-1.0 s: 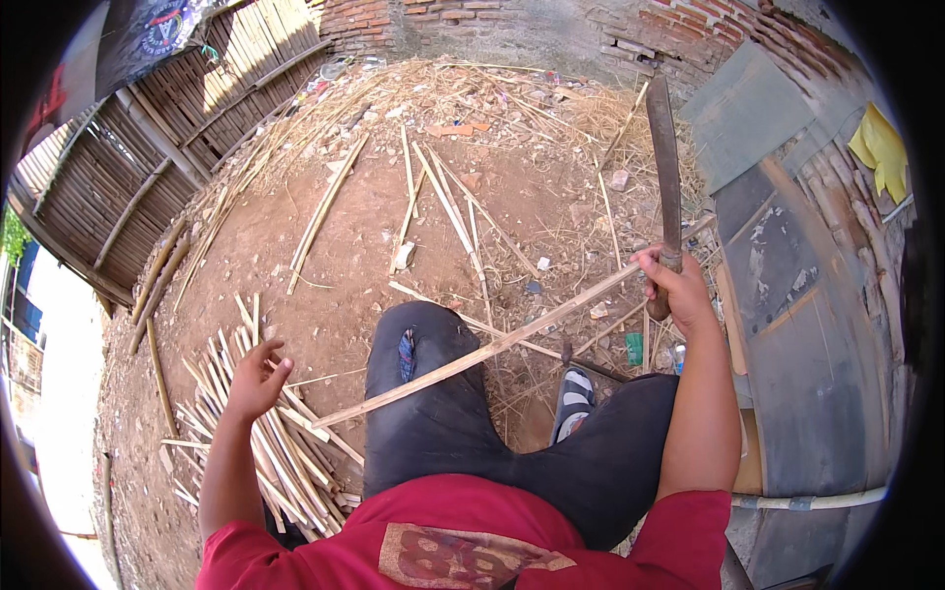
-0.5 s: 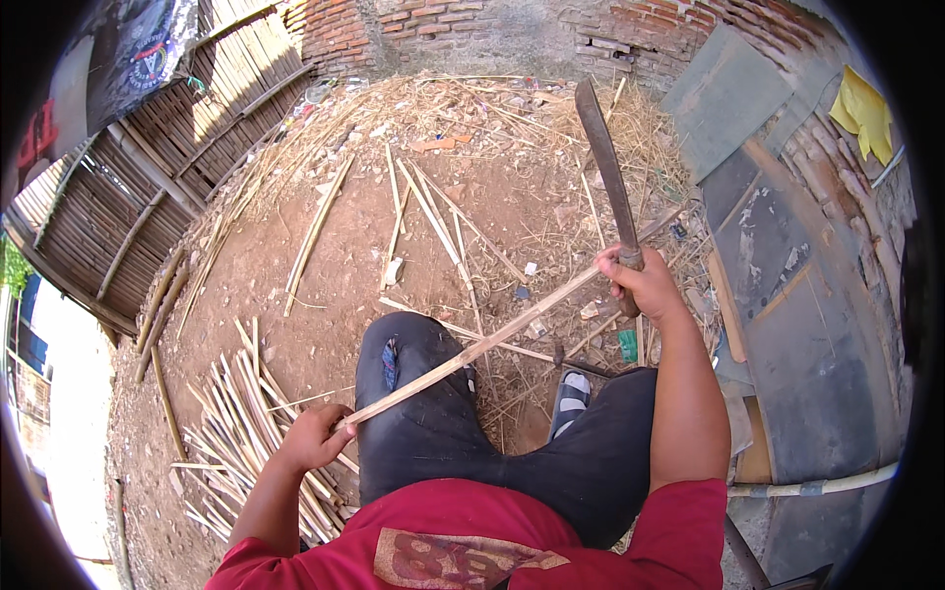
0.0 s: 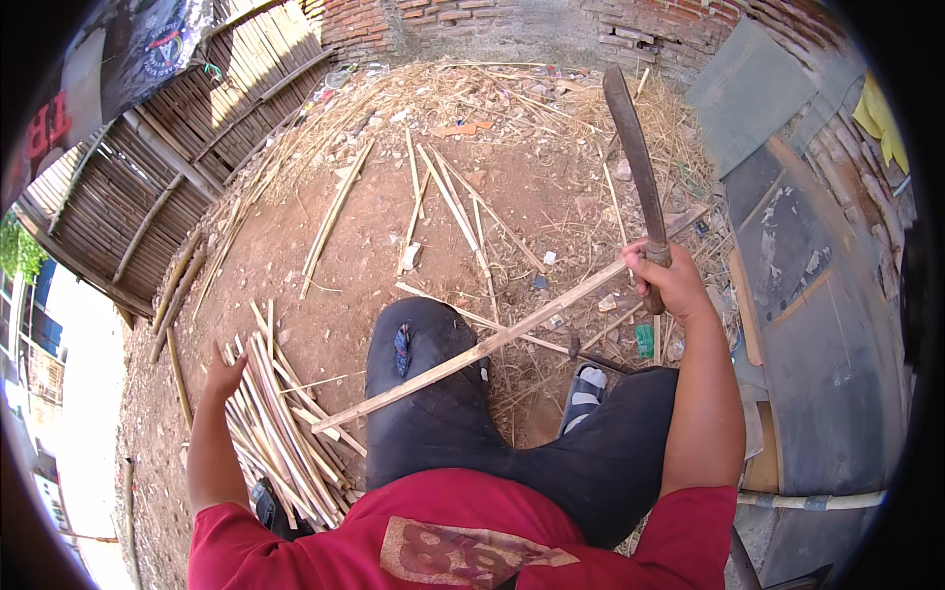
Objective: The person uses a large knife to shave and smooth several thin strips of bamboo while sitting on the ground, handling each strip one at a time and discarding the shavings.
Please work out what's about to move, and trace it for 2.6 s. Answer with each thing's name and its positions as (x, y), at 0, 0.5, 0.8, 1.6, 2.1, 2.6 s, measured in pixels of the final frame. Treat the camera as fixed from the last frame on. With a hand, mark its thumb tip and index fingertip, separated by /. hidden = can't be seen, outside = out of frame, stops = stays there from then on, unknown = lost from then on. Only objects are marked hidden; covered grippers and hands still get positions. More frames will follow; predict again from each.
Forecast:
large machete knife: (647, 192) (645, 186) (646, 189) (519, 297) (517, 267) (549, 231)
long thin bamboo strip: (517, 329) (508, 338) (515, 340) (514, 280) (510, 301) (511, 296)
left hand: (249, 359)/(220, 345) (199, 384)/(172, 381) (281, 365)/(274, 352) (372, 423)/(359, 433) (364, 421)/(349, 428) (368, 425)/(353, 428)
right hand: (631, 260)/(633, 257) (626, 254)/(626, 254) (625, 255)/(628, 255) (601, 301)/(609, 283) (600, 293)/(606, 274) (609, 291)/(612, 277)

